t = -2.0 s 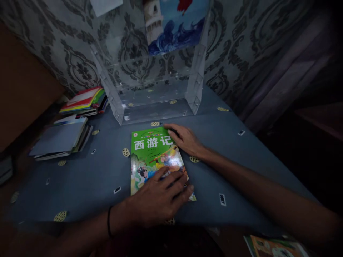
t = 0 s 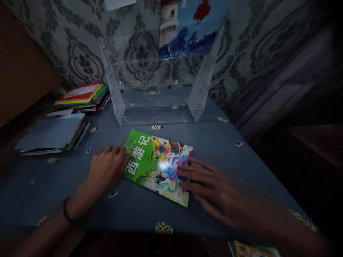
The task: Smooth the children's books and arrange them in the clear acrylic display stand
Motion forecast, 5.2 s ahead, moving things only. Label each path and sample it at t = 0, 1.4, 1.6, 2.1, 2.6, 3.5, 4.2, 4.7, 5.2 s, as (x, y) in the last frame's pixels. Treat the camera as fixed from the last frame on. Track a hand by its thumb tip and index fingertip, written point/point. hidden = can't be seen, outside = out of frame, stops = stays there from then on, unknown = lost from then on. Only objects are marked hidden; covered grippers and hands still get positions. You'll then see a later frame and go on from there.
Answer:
green Journey to the West book: (156, 163) (150, 163) (150, 163) (150, 163) (150, 163) (153, 164) (147, 170) (138, 173) (140, 168)
left hand: (128, 154)/(121, 159) (127, 131)/(134, 130) (127, 129)/(134, 130) (126, 131)/(133, 128) (144, 176)/(146, 160) (197, 183)/(196, 162) (153, 229)/(192, 222) (114, 169)/(113, 155) (121, 161)/(122, 148)
right hand: (194, 194)/(176, 187) (123, 199)/(111, 184) (113, 186)/(106, 173) (133, 144)/(125, 138) (144, 140)/(138, 136) (180, 136)/(171, 135) (165, 157)/(161, 155) (156, 170)/(154, 164) (155, 169)/(153, 165)

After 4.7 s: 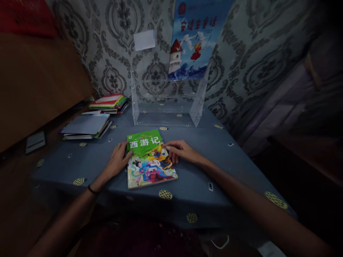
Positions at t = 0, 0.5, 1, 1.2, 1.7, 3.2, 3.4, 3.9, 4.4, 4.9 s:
green Journey to the West book: (149, 156) (150, 155) (151, 156) (151, 156) (151, 156) (151, 156) (151, 156) (150, 153) (163, 141) (162, 144)
left hand: (131, 151)/(131, 143) (136, 148)/(137, 140) (142, 139)/(143, 134) (142, 139)/(144, 134) (143, 138)/(144, 134) (139, 141)/(140, 135) (139, 141)/(139, 134) (141, 134)/(141, 131) (151, 122)/(154, 124) (149, 126)/(157, 129)
right hand: (164, 148)/(162, 151) (163, 150)/(161, 152) (146, 142)/(140, 137) (156, 138)/(152, 133) (162, 135)/(155, 133) (150, 158)/(144, 152) (154, 154)/(151, 146) (156, 149)/(155, 140) (176, 125)/(175, 122) (176, 122)/(169, 126)

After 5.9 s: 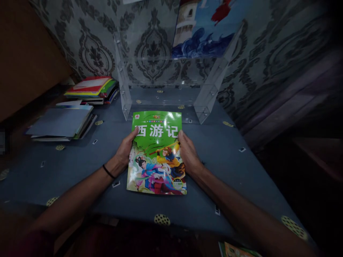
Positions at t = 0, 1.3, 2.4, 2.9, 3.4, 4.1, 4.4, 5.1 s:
green Journey to the West book: (157, 151) (157, 150) (156, 160) (161, 160) (164, 159) (144, 137) (165, 146) (154, 160)
left hand: (140, 127)/(151, 128) (141, 130)/(150, 129) (143, 133)/(154, 134) (145, 131)/(157, 135) (149, 139)/(159, 142) (128, 116)/(138, 113) (164, 167)/(166, 143) (169, 165)/(168, 142)
right hand: (179, 128)/(169, 132) (178, 129)/(166, 131) (178, 128)/(169, 129) (184, 123)/(179, 126) (183, 125)/(180, 127) (187, 125)/(175, 130) (194, 119)/(172, 132) (168, 141)/(168, 134)

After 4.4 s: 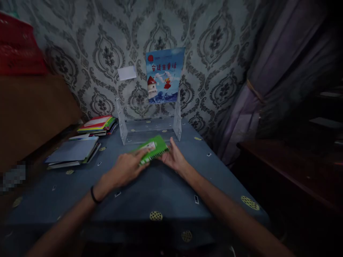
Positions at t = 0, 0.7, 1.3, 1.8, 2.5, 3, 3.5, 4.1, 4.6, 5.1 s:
green Journey to the West book: (149, 151) (147, 168) (146, 168) (146, 167) (145, 168) (147, 169) (143, 158) (145, 136) (145, 143) (145, 145)
left hand: (150, 163)/(151, 150) (158, 170)/(156, 155) (136, 164)/(133, 153) (143, 163)/(139, 153) (169, 190)/(166, 165) (152, 184)/(163, 173) (139, 168)/(151, 159) (133, 127)/(137, 130) (130, 131)/(133, 135) (128, 132)/(133, 135)
right hand: (166, 135)/(155, 144) (155, 153)/(155, 149) (155, 151)/(155, 148) (156, 148)/(154, 147) (159, 146)/(156, 146) (161, 145)/(159, 147) (163, 138)/(155, 143) (160, 134)/(160, 128) (157, 141)/(156, 139) (153, 158)/(154, 154)

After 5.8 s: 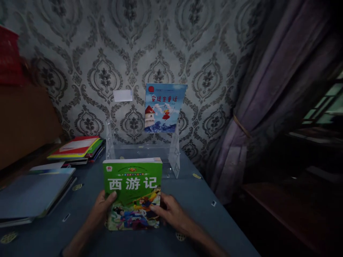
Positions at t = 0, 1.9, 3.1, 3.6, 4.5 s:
green Journey to the West book: (133, 197) (146, 168) (173, 116) (168, 117) (165, 125)
left hand: (118, 190)/(116, 189) (141, 156)/(136, 151) (169, 115)/(164, 108) (163, 115)/(159, 108) (159, 121)/(155, 118)
right hand: (149, 205)/(145, 201) (163, 159)/(161, 158) (185, 119)/(183, 111) (182, 120)/(180, 112) (177, 124)/(177, 122)

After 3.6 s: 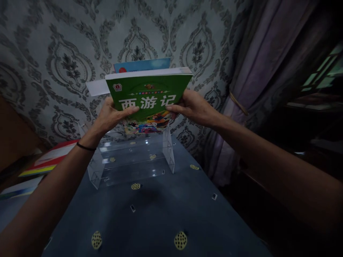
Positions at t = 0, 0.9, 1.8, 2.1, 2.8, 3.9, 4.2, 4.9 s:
green Journey to the West book: (147, 109) (148, 119) stops
left hand: (139, 107)/(136, 97) (137, 115)/(135, 111) (132, 124)/(127, 121) (132, 124)/(126, 122) (131, 127)/(125, 123) (130, 127)/(125, 126) stops
right hand: (164, 109)/(162, 99) (162, 115)/(162, 112) (163, 113)/(164, 113) (163, 114)/(164, 112) (164, 116)/(164, 112) (166, 125)/(166, 117) stops

